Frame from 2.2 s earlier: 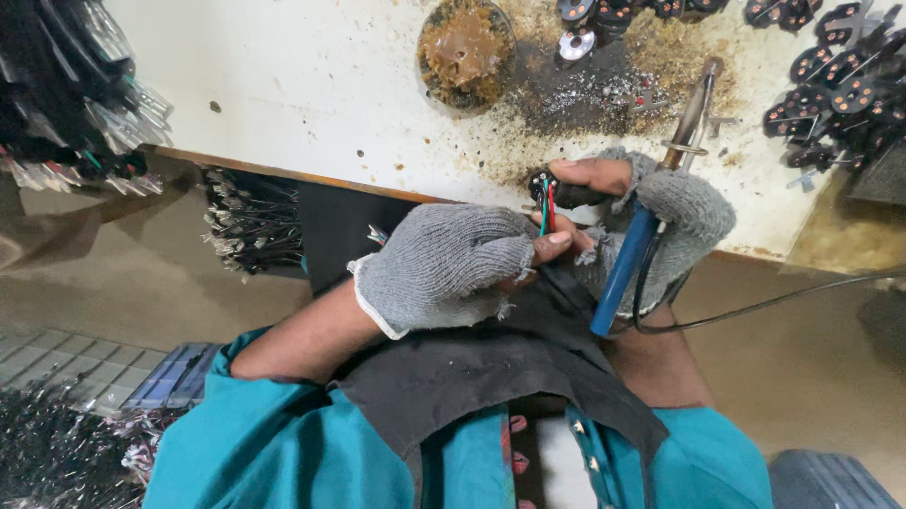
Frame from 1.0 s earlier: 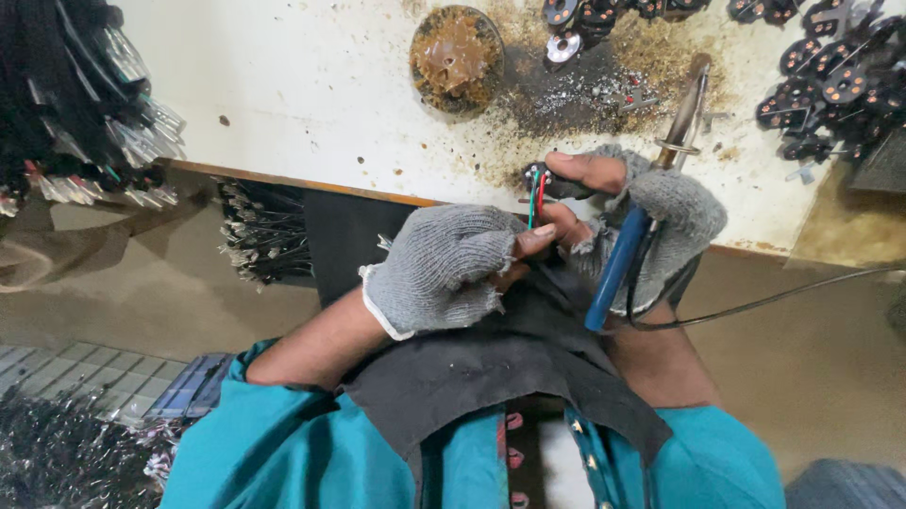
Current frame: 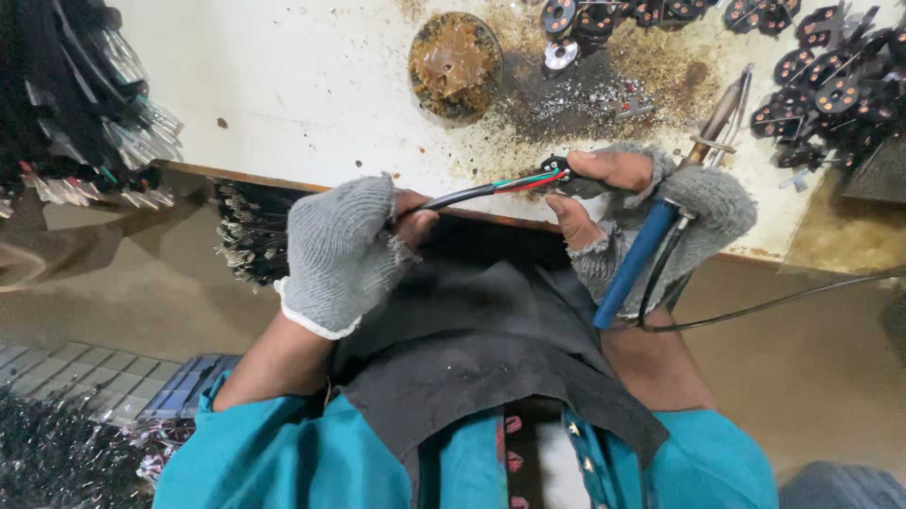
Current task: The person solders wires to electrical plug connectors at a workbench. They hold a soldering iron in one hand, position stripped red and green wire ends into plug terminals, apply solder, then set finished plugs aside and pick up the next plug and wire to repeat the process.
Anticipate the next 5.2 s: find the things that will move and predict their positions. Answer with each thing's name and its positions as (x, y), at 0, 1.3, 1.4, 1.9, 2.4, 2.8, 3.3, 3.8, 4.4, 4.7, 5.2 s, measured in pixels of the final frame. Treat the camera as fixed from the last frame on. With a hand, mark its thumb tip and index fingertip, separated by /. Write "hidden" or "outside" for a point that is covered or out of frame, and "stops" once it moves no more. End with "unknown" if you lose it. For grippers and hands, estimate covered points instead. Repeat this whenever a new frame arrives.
blue-handled soldering iron: (671, 198) (666, 216) (697, 236) (888, 58) outside outside outside (637, 37) (586, 219) (589, 206) (578, 203)
black cable with round connector attached: (481, 191) outside stops
pile of round black connectors: (830, 92) (830, 92) (830, 92) (795, 36) (681, 36) (754, 81) (749, 94) (682, 77) stops
round black connector: hidden hidden hidden hidden hidden hidden hidden hidden (520, 188) (523, 171) (520, 169)
left hand: (432, 220)/(418, 205) (553, 300)/(585, 281) (520, 277)/(540, 259) (488, 233)/(482, 227) (490, 229)/(480, 217) (491, 224)/(480, 212) (490, 226)/(482, 213) (496, 219)/(473, 205) (502, 205)/(491, 186) (503, 231)/(475, 225) (36, 30)/outside
right hand: (554, 204)/(659, 185) (586, 229)/(601, 191) (649, 238)/(666, 192) (869, 3)/outside outside outside outside (535, 11)/outside (524, 192)/(539, 191) (527, 185)/(550, 174) (516, 186)/(539, 166)

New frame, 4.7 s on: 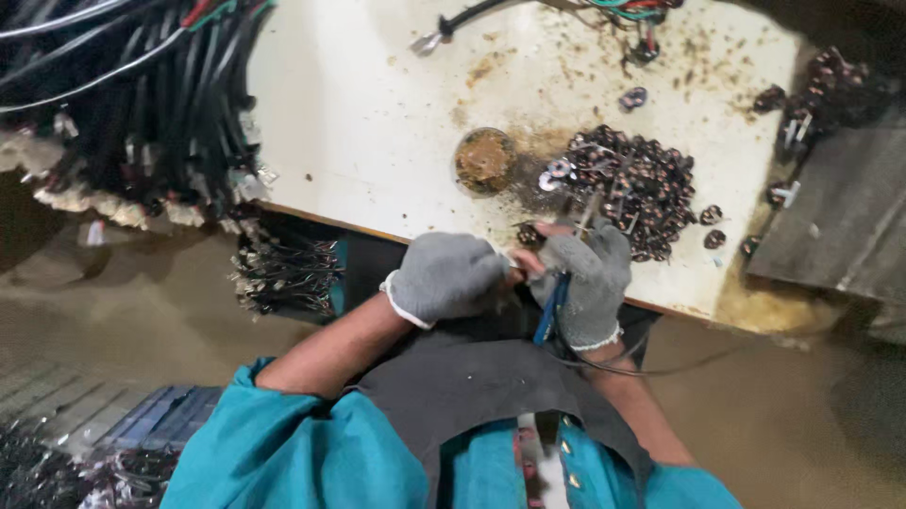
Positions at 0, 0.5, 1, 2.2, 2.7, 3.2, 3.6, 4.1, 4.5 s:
blue-handled soldering iron: (571, 262) (563, 259) (624, 295) (598, 320) (608, 295) (602, 276) (599, 273) (603, 274) (571, 265)
black cable with red and green wires: hidden hidden (510, 282) (523, 273) (503, 265) (502, 266) (503, 265) (490, 268) (431, 173)
left hand: (509, 274)/(488, 268) (227, 114)/(198, 103) (482, 303)/(481, 277) (520, 270)/(526, 271) (516, 274)/(511, 267) (507, 275)/(501, 261) (511, 277)/(488, 260) (494, 266)/(478, 254) (452, 180)/(435, 177)
right hand: (529, 243)/(545, 237) (520, 243)/(538, 231) (547, 281)/(554, 269) (535, 290)/(538, 276) (539, 286)/(553, 275) (538, 267)/(549, 265) (536, 274)/(549, 264) (544, 260)/(549, 259) (523, 252)/(548, 247)

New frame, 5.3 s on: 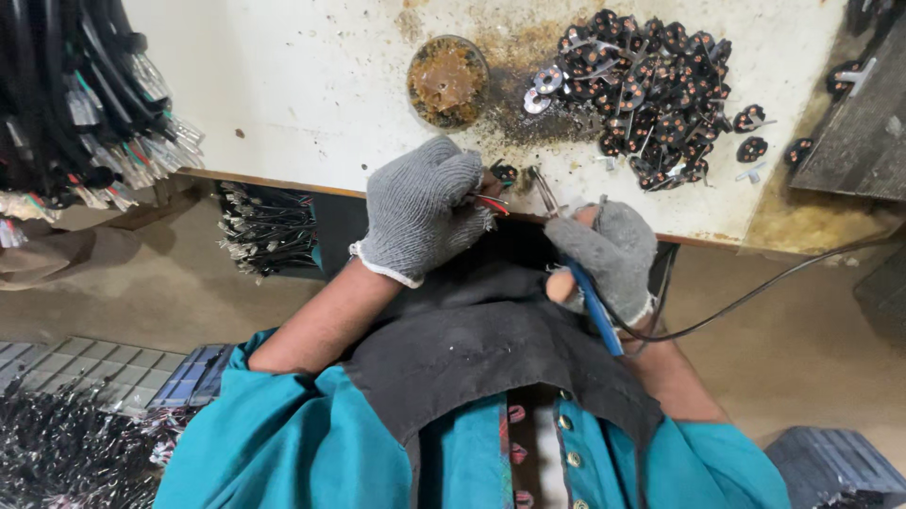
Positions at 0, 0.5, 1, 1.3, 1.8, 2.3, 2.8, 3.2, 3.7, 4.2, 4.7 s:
blue-handled soldering iron: (571, 257) (564, 259) (558, 258) (551, 258) (551, 256) (553, 255) (553, 259) (545, 257) (545, 256) (579, 222) (589, 204)
right hand: (537, 275)/(551, 228) (530, 256)/(541, 235) (527, 250)/(537, 234) (528, 254)/(531, 237) (527, 249)/(531, 231) (530, 247)/(537, 226) (533, 257)/(539, 239) (531, 245)/(547, 260) (527, 243)/(540, 250) (542, 207)/(557, 194) (532, 195)/(533, 181)

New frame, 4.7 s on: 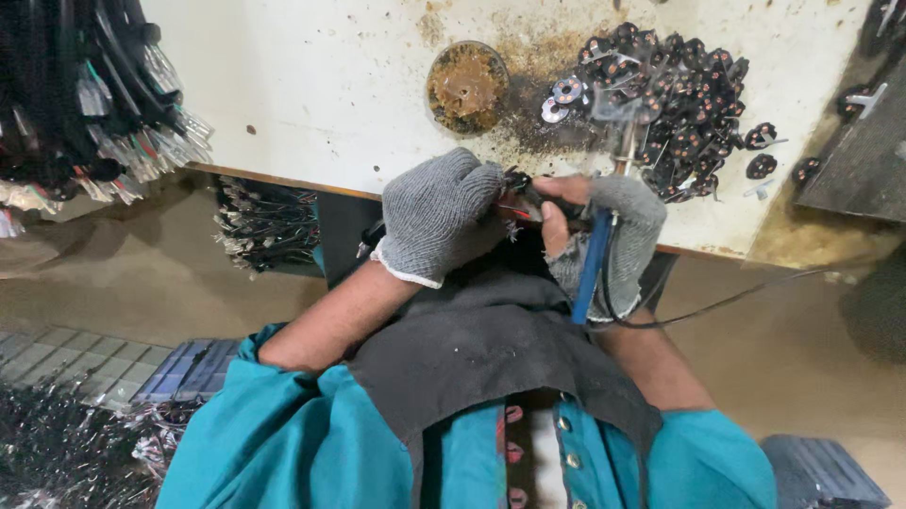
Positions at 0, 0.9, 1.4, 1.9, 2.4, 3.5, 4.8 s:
blue-handled soldering iron: (604, 215) (601, 208) (612, 214) (608, 210) (621, 222) (607, 233) (572, 222)
round black connector: (518, 181) (519, 195) (518, 160) (512, 153) (510, 159) (512, 191) (513, 190)
black cable with red and green wires: (504, 206) (506, 220) (494, 211) (490, 209) (492, 220) (471, 236) (499, 201)
left hand: (503, 209)/(492, 193) (498, 233)/(498, 212) (511, 226)/(505, 211) (500, 229)/(498, 211) (511, 239)/(497, 229) (481, 257)/(469, 251) (500, 219)/(489, 196)
right hand: (547, 204)/(549, 190) (529, 209)/(538, 210) (530, 216)/(537, 204) (528, 218)/(536, 213) (537, 237)/(551, 227) (531, 213)/(553, 186) (526, 206)/(531, 182)

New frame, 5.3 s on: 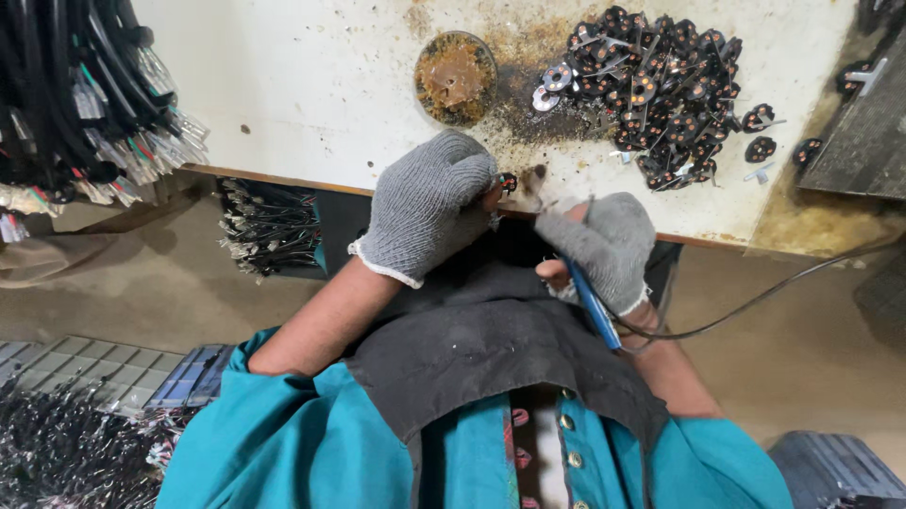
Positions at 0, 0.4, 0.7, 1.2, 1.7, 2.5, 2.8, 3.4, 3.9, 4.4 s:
blue-handled soldering iron: (566, 254) (562, 259) (546, 261) (556, 260) (549, 262) (623, 250) (680, 199) (655, 228) (584, 217) (570, 223)
round black connector: hidden hidden hidden hidden hidden hidden hidden (584, 170) (568, 169) (551, 168)
right hand: (527, 262)/(543, 222) (538, 256)/(542, 239) (524, 253)/(537, 266) (534, 254)/(536, 244) (532, 256)/(528, 244) (580, 227)/(584, 215) (644, 163)/(652, 164) (584, 189)/(610, 198) (548, 183)/(552, 180) (545, 205)/(553, 177)

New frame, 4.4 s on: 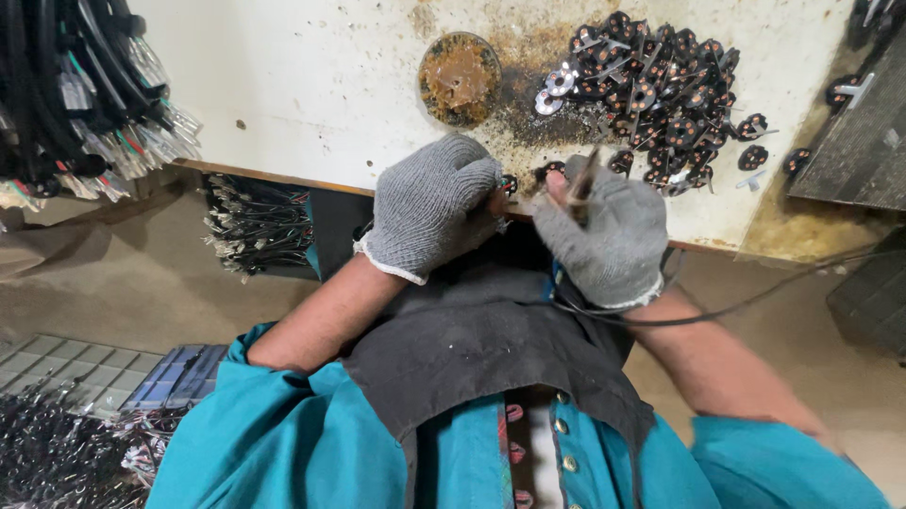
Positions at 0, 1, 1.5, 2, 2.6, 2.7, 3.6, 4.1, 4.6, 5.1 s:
blue-handled soldering iron: (569, 226) (558, 224) (642, 239) (577, 217) (577, 214) (576, 215) (647, 238) (623, 205) (621, 250) (622, 258)
black cable with red and green wires: (495, 195) (494, 199) outside hidden hidden hidden hidden hidden hidden hidden
round black connector: (552, 171) (550, 174) (550, 174) (542, 175) (534, 174) stops
black cable with red and green wires: hidden hidden hidden hidden outside outside (505, 243) (510, 207) (502, 213) (479, 228)
left hand: (496, 207)/(488, 183) (492, 207)/(487, 185) (394, 76)/(364, 52) (220, 58)/(176, 25) (73, 18)/(47, 9) (79, 19)/(51, 11) (463, 270)/(476, 254) (491, 227)/(494, 208) (506, 237)/(501, 221) (517, 245)/(511, 224)
right hand: (545, 208)/(554, 180) (528, 202)/(516, 174) (572, 208)/(584, 181) (549, 183)/(549, 172) (533, 191)/(541, 165) (533, 190)/(541, 163) (560, 231)/(571, 221) (545, 214)/(590, 196) (548, 221)/(556, 218) (544, 254)/(549, 249)

